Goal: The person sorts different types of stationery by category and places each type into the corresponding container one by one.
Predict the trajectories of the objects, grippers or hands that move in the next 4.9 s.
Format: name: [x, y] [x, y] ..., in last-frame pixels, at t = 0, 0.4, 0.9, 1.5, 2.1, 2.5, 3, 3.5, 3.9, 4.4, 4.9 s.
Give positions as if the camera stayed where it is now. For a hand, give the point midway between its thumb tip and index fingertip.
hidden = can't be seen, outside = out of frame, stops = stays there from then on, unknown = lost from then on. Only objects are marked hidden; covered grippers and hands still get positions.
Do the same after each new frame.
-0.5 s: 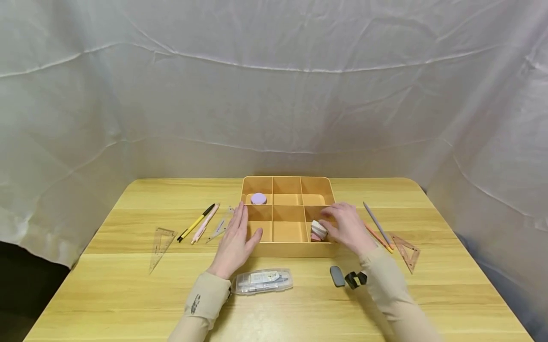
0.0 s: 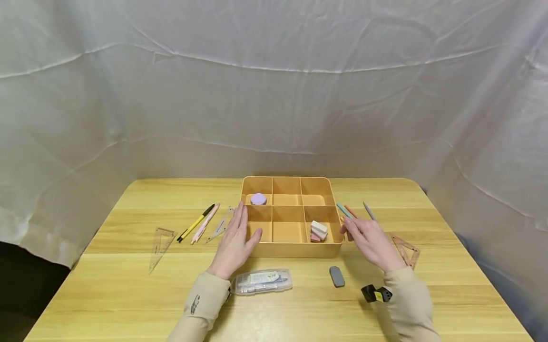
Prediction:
gray eraser: [337, 276] [337, 276] [337, 276] [337, 276] [337, 276] [336, 277] [336, 277] [333, 277] [327, 263] [322, 234] [318, 231]
right hand: [344, 226] [349, 237] [347, 258] [345, 271] [337, 279] [337, 280] [338, 281] [336, 279] [329, 266] [321, 237] [321, 229]

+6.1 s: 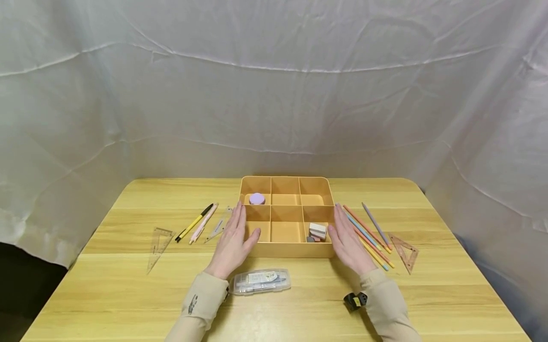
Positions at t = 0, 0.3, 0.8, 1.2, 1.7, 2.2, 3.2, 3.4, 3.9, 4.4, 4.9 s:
pink pen: [204, 223] [204, 223] [204, 223] [205, 221] [204, 222] [204, 223] [206, 202] [209, 198] [229, 218] [243, 226] [245, 229]
left hand: [253, 217] [249, 214] [212, 219] [203, 230] [200, 234] [198, 235] [204, 224] [206, 219] [218, 218] [239, 227] [239, 229]

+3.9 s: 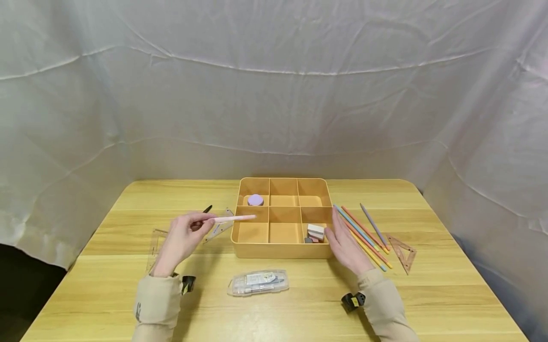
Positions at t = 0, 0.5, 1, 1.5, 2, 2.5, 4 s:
pink pen: [228, 219] [242, 228] [243, 230] [250, 234] stops
yellow and black pen: [206, 210] [206, 210] [206, 210] [206, 210] [206, 210] [196, 225] [197, 217]
left hand: [216, 219] [237, 228] [237, 230] [225, 220] [194, 218] [194, 226] [188, 224]

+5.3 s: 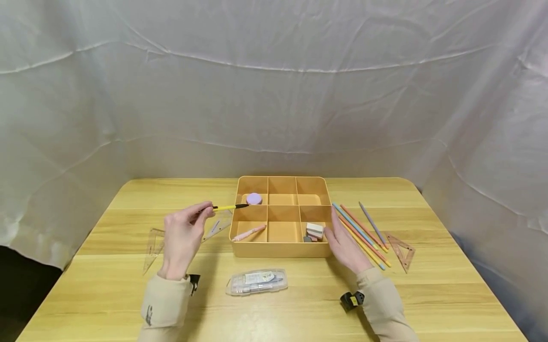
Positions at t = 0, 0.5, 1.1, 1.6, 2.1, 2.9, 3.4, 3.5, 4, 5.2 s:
yellow and black pen: [225, 208] [235, 218] [241, 222] [243, 224] [247, 231] stops
left hand: [213, 206] [228, 214] [236, 219] [238, 224] [248, 220] unknown

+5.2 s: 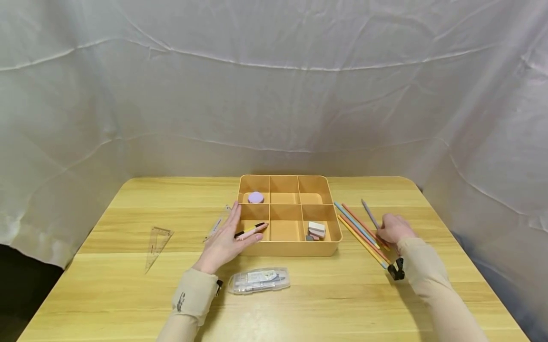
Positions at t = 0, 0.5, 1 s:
purple pencil: [375, 222] [375, 210] hidden

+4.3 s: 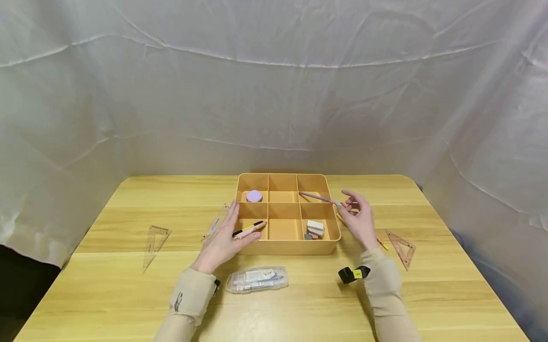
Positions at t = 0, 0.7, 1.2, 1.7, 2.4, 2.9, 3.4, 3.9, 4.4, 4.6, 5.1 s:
coral red pencil: [379, 242] [379, 242] [379, 242] [379, 242] [361, 226] [369, 204] [366, 186] [344, 186] [332, 191] [330, 192] [327, 196]
right hand: [341, 199] [356, 199] [375, 222] [379, 237] [381, 238] [380, 227] [373, 206] [365, 192] [352, 192] [349, 193] [342, 196]

